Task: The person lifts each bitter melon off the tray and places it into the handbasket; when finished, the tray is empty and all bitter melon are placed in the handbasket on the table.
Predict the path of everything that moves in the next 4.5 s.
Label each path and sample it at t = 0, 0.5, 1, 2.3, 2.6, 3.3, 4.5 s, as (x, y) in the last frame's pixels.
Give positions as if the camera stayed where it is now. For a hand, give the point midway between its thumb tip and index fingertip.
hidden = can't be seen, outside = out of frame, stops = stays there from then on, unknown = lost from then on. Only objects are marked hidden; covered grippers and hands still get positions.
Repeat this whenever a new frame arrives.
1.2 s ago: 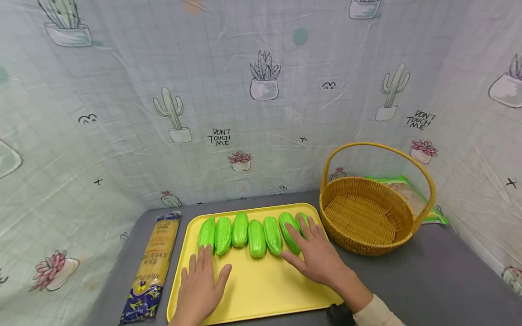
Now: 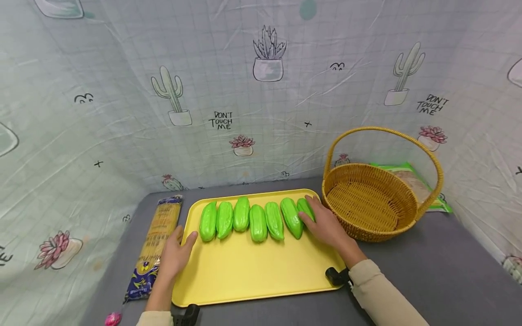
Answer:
green bitter melon: (306, 211) (305, 212) (306, 212) (306, 213) (306, 210) (317, 196) (363, 191)
right hand: (302, 205) (302, 205) (303, 206) (302, 205) (301, 203) (313, 191) (361, 182)

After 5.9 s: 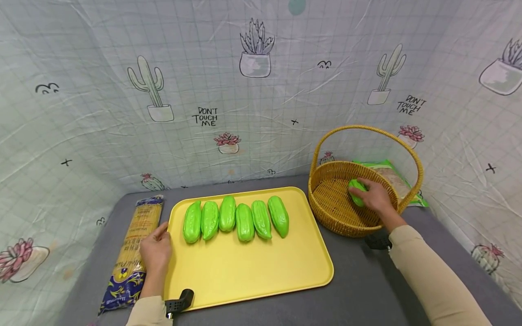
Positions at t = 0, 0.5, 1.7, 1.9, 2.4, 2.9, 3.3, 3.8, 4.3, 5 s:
right hand: (353, 183) (353, 185) (346, 182) (339, 180) (318, 183) (298, 192) (288, 196) (281, 201) (278, 202) (275, 204)

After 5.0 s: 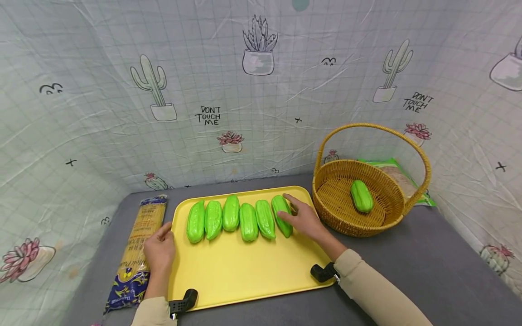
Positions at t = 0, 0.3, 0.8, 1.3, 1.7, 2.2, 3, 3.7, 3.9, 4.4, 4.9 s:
green bitter melon: (282, 216) (282, 215) (282, 215) (282, 216) (282, 216) (282, 216) (284, 208) (302, 195) (308, 195) (322, 191) (333, 187)
right hand: (278, 203) (277, 204) (277, 205) (277, 206) (277, 206) (277, 205) (281, 200) (301, 188) (307, 187) (322, 182) (334, 178)

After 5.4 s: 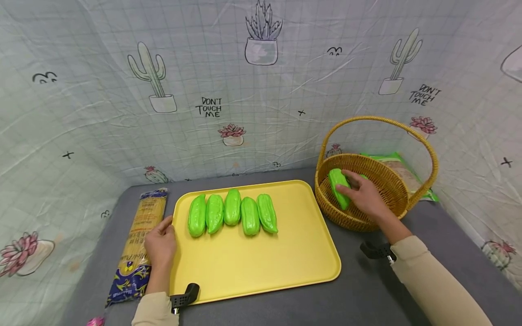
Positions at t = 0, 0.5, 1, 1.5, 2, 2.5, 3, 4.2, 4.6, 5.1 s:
green bitter melon: (340, 188) (341, 188) (344, 189) (347, 190) (349, 190) (351, 190) (351, 190) hidden (353, 190) (352, 191)

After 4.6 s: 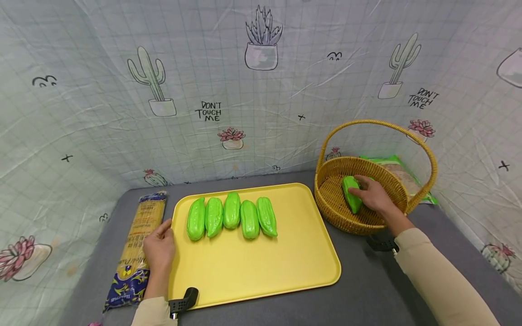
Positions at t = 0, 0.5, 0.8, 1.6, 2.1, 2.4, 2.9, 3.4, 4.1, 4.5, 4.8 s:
right hand: (351, 182) (346, 178) (337, 174) (313, 181) (294, 192) (286, 196) (274, 201) (265, 207) stops

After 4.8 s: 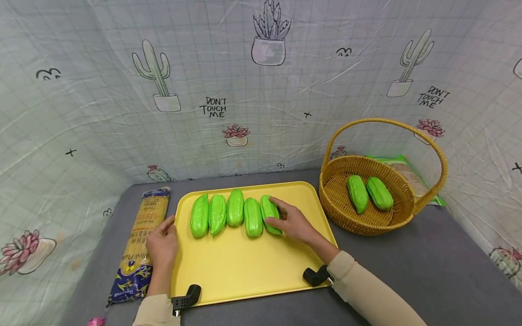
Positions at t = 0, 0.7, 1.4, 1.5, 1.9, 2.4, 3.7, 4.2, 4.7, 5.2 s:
green bitter melon: (271, 216) (272, 216) (273, 212) (276, 210) (287, 203) (297, 199) (326, 189) (335, 187) (341, 187) (343, 189)

